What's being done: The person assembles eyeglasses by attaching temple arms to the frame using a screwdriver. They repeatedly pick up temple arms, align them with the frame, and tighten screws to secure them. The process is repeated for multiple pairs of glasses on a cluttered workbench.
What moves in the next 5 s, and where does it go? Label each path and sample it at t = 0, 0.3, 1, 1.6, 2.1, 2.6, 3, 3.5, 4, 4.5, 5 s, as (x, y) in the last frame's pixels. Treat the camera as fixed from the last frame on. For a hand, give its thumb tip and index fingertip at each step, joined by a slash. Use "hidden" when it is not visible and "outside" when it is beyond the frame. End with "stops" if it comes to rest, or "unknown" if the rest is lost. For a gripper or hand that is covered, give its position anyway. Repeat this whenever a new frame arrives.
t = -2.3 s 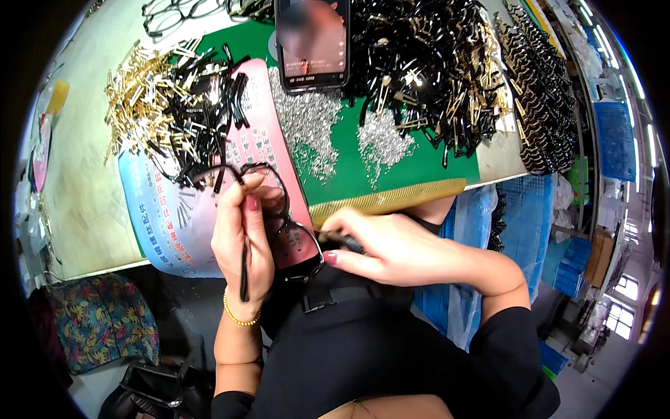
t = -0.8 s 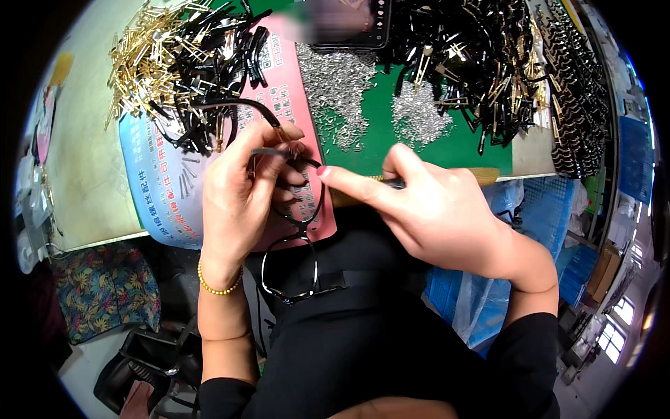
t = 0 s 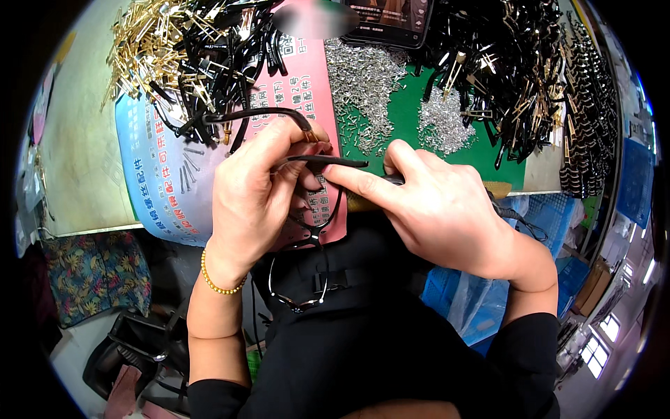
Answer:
black electric screwdriver: (403, 182) (401, 183) (398, 174) (449, 171) (468, 170) (467, 204) (445, 192) (470, 207) (458, 190) (448, 184) (441, 173)
black eyeglass frame: (314, 236) (316, 236) (315, 235) (317, 235) (311, 149) (302, 140) (302, 140) (302, 140) (301, 133) (294, 121) (299, 125)
black and gold temple arm: (274, 111) (267, 137) (271, 87) (280, 103) (220, 34) (221, 3) (221, 3) (221, 3) outside outside (209, 2)
black and gold temple arm: (319, 159) (324, 186) (310, 132) (317, 153) (246, 71) (161, 164) (138, 211) (200, 234) (278, 289) (272, 276) (256, 278)
left hand: (298, 153)/(313, 142) (295, 175)/(306, 154) (302, 145)/(311, 131) (294, 158)/(309, 144) (254, 69)/(266, 53) (187, 127)/(206, 90) (168, 213)/(175, 177) (236, 208)/(230, 199) (306, 233)/(296, 237) (310, 229)/(295, 230) (304, 225)/(289, 223)
right hand: (394, 196)/(337, 168) (399, 202)/(347, 173) (391, 193)/(337, 158) (367, 175)/(352, 136) (381, 154)/(360, 99) (392, 204)/(381, 162) (430, 195)/(430, 160) (409, 204)/(386, 157) (438, 203)/(411, 166) (436, 198)/(399, 152) (425, 192)/(383, 155)

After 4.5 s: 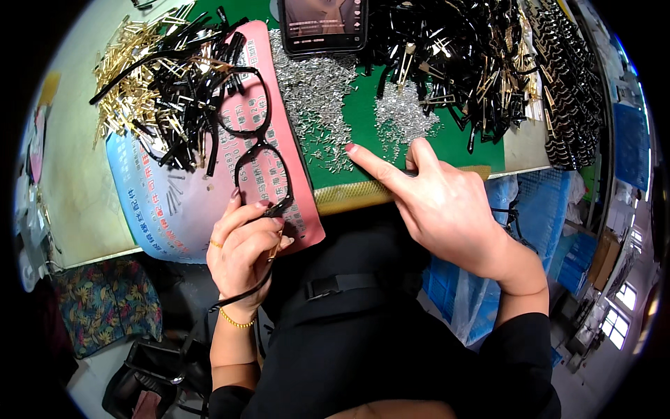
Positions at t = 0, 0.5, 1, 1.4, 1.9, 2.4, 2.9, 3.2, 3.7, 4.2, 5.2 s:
black electric screwdriver: (419, 176) (407, 166) (420, 176) (419, 183) (407, 200) (406, 197) (399, 197) (397, 195) (398, 198) (397, 197) (416, 188)
black eyeglass frame: (260, 138) (263, 141) (259, 141) (277, 148) (275, 140) (274, 140) (274, 132) stops
black and gold temple arm: (155, 57) (155, 58) (158, 58) (177, 69) (177, 55) (180, 54) (181, 54) (180, 40) (173, 52) (171, 48) (190, 51)
black and gold temple arm: (260, 283) (246, 288) (231, 276) (263, 283) (260, 288) (267, 301) (251, 272) (244, 268) (249, 274) (253, 279) (262, 282)
left hand: (291, 236)/(275, 238) (285, 233)/(267, 231) (276, 224)/(265, 232) (288, 232)/(278, 239) (288, 229)/(277, 232) (279, 230)/(281, 227) (276, 219)/(273, 216) (284, 222)/(272, 214) (273, 218)/(266, 212) (288, 227)/(274, 217) (295, 228)/(277, 223)
right hand: (410, 192)/(363, 152) (396, 187)/(346, 156) (416, 191)/(371, 162) (403, 203)/(353, 167) (379, 223)/(318, 194) (372, 224)/(319, 201) (363, 222)/(315, 195) (358, 220)/(310, 192) (357, 220)/(312, 192) (362, 219)/(312, 192) (333, 207)/(301, 182)

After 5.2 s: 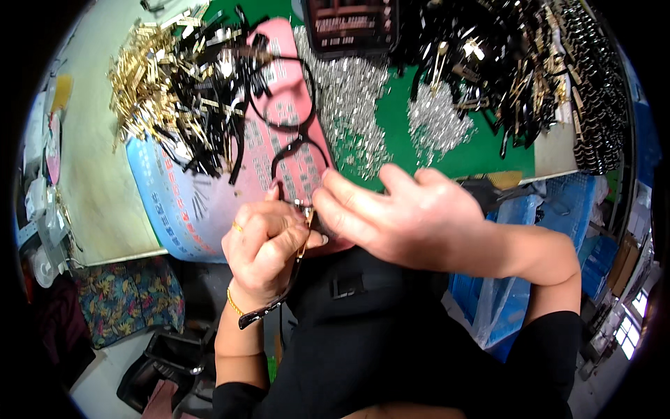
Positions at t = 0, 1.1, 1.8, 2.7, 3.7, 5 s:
black electric screwdriver: (445, 196) (510, 98) (504, 72) (534, 162) (475, 223) (481, 189)
black eyeglass frame: (303, 134) (117, 230) (112, 242) stops
black and gold temple arm: (204, 58) hidden (99, 182) stops
black and gold temple arm: (288, 285) hidden (90, 229) stops
black and gold temple arm: hidden hidden hidden hidden (366, 198) (348, 143)
left hand: (323, 235)/(304, 231) (105, 196)/(110, 211) (135, 171)/(135, 162) (144, 119)/(139, 121) (368, 218)/(377, 178) (346, 202)/(341, 169)
right hand: (360, 215)/(329, 189) (499, 102)/(506, 94) (493, 71)/(507, 63) (531, 156)/(537, 144) (435, 230)/(436, 210) (460, 197)/(433, 168)

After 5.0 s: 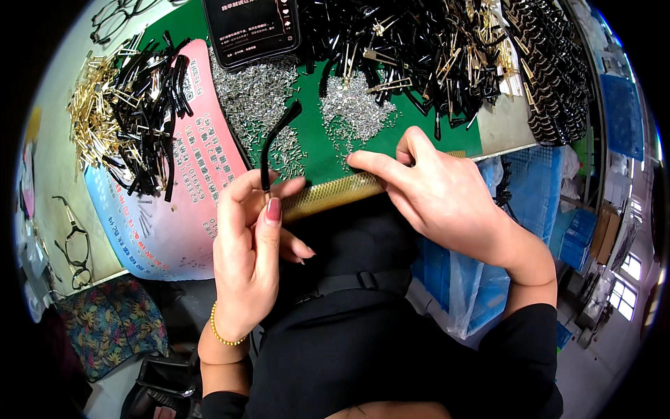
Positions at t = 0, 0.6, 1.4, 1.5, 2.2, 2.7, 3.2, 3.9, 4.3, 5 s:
black electric screwdriver: (419, 173) (412, 165) (400, 248) (361, 216) (387, 202) (414, 187) (412, 193) (400, 188) (412, 169) (385, 250)
black and gold temple arm: (267, 145) (280, 141) (320, 144) (318, 155) hidden hidden (296, 290) (287, 273) (234, 223) (247, 229)
black and gold temple arm: hidden hidden hidden hidden hidden (390, 183) (390, 187) (330, 187) (255, 128) (283, 139)
left hand: (268, 203)/(265, 172) (275, 201)/(290, 190) (297, 201)/(293, 174) (286, 205)/(282, 178) (119, 148)/(115, 140) (147, 206)/(147, 179) (333, 229)/(338, 213) (308, 225)/(319, 219) (279, 180)/(294, 179) (284, 197)/(289, 178)
right hand: (397, 184)/(361, 158) (390, 178)/(359, 146) (343, 216)/(326, 175) (337, 234)/(319, 169) (217, 172)/(204, 159) (343, 213)/(356, 191) (363, 196)/(377, 187) (378, 197)/(377, 166) (392, 180)/(357, 156) (330, 218)/(299, 173)

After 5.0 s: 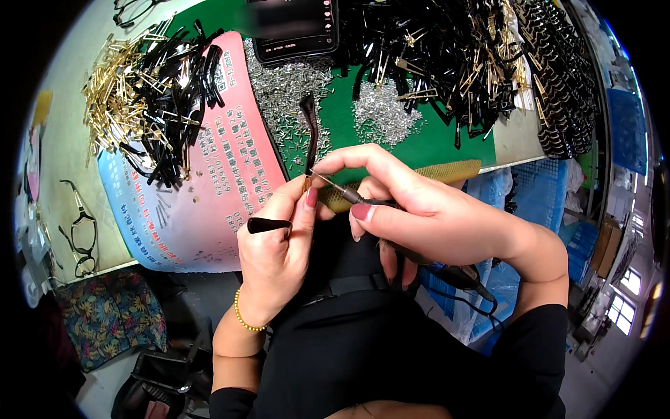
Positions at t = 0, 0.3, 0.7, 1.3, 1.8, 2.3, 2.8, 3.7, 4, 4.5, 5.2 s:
black electric screwdriver: (410, 249) (422, 255) (511, 103) (524, 121) (361, 229) (413, 178) (400, 176) (359, 185) (354, 180) (398, 180) (412, 177)
black eyeglass frame: hidden hidden hidden hidden (276, 196) (284, 209) (271, 200) (282, 248) (281, 248) (283, 249) (246, 163)
black and gold temple arm: (272, 224) (327, 260) (164, 243) (167, 239) (198, 278) (278, 225) (156, 161) (237, 175) (219, 159) (224, 156) (105, 187)
black and gold temple arm: (313, 138) (330, 153) (133, 175) (138, 168) (136, 206) (300, 167) (143, 122) (232, 150) (228, 118) (236, 115) (145, 67)
left hand: (312, 195)/(317, 177) (304, 198)/(309, 177) (175, 194)/(186, 176) (185, 189)/(186, 162) (204, 205)/(196, 169) (291, 183)/(298, 179) (199, 137)/(208, 122) (257, 190)/(262, 170) (253, 165)/(257, 153) (261, 169)/(262, 157) (120, 164)/(137, 136)
right hand: (362, 216)/(329, 172) (365, 218)/(344, 186) (492, 70)/(487, 65) (510, 42)/(514, 60) (332, 247)/(337, 232) (393, 194)/(353, 164) (390, 190)/(337, 159) (358, 205)/(303, 186) (345, 198)/(287, 177) (315, 186)/(292, 149) (397, 191)/(355, 162)

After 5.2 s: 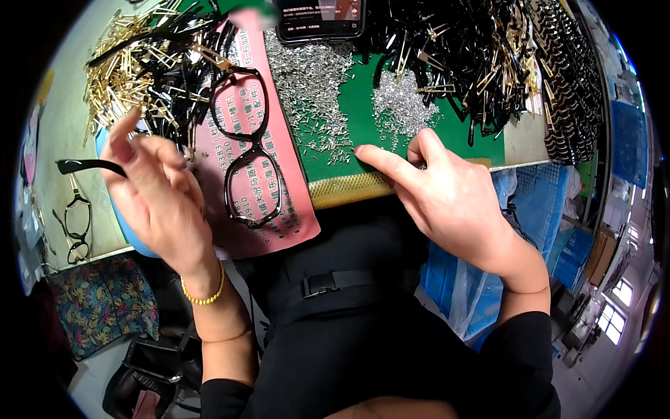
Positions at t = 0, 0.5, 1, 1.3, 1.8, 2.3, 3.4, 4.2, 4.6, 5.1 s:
black electric screwdriver: (427, 171) (428, 167) (391, 203) (393, 196) (397, 191) (408, 176) (501, 110) (500, 178) (476, 211) (446, 201)
black eyeglass frame: (256, 145) (256, 145) (251, 129) (253, 130) (251, 132) (253, 131) (77, 229) (74, 228) stops
black and gold temple arm: (103, 164) (173, 232) (244, 281) (231, 280) (258, 237) (243, 282) (52, 237) (47, 218) (44, 200) (44, 200)
black and gold temple arm: (157, 35) (157, 35) (140, 49) (140, 42) (166, 59) (132, 62) (62, 172) stops
black and gold temple arm: hidden hidden hidden hidden hidden hidden hidden (501, 169) (459, 206) (435, 184)
left hand: (121, 139)/(141, 111) (192, 209)/(187, 191) (281, 229)/(262, 226) (276, 224)/(260, 221) (256, 219)/(260, 217) (262, 223)/(256, 218) (75, 192)/(64, 193) (68, 125)/(69, 119) (346, 194)/(352, 178) (376, 222)/(381, 204)
right hand: (409, 184)/(370, 152) (413, 178)/(369, 137) (362, 218)/(293, 194) (357, 213)/(293, 192) (351, 215)/(294, 196) (323, 209)/(301, 190) (485, 43)/(481, 39) (465, 177)/(473, 164) (426, 232)/(435, 219) (398, 199)/(403, 190)

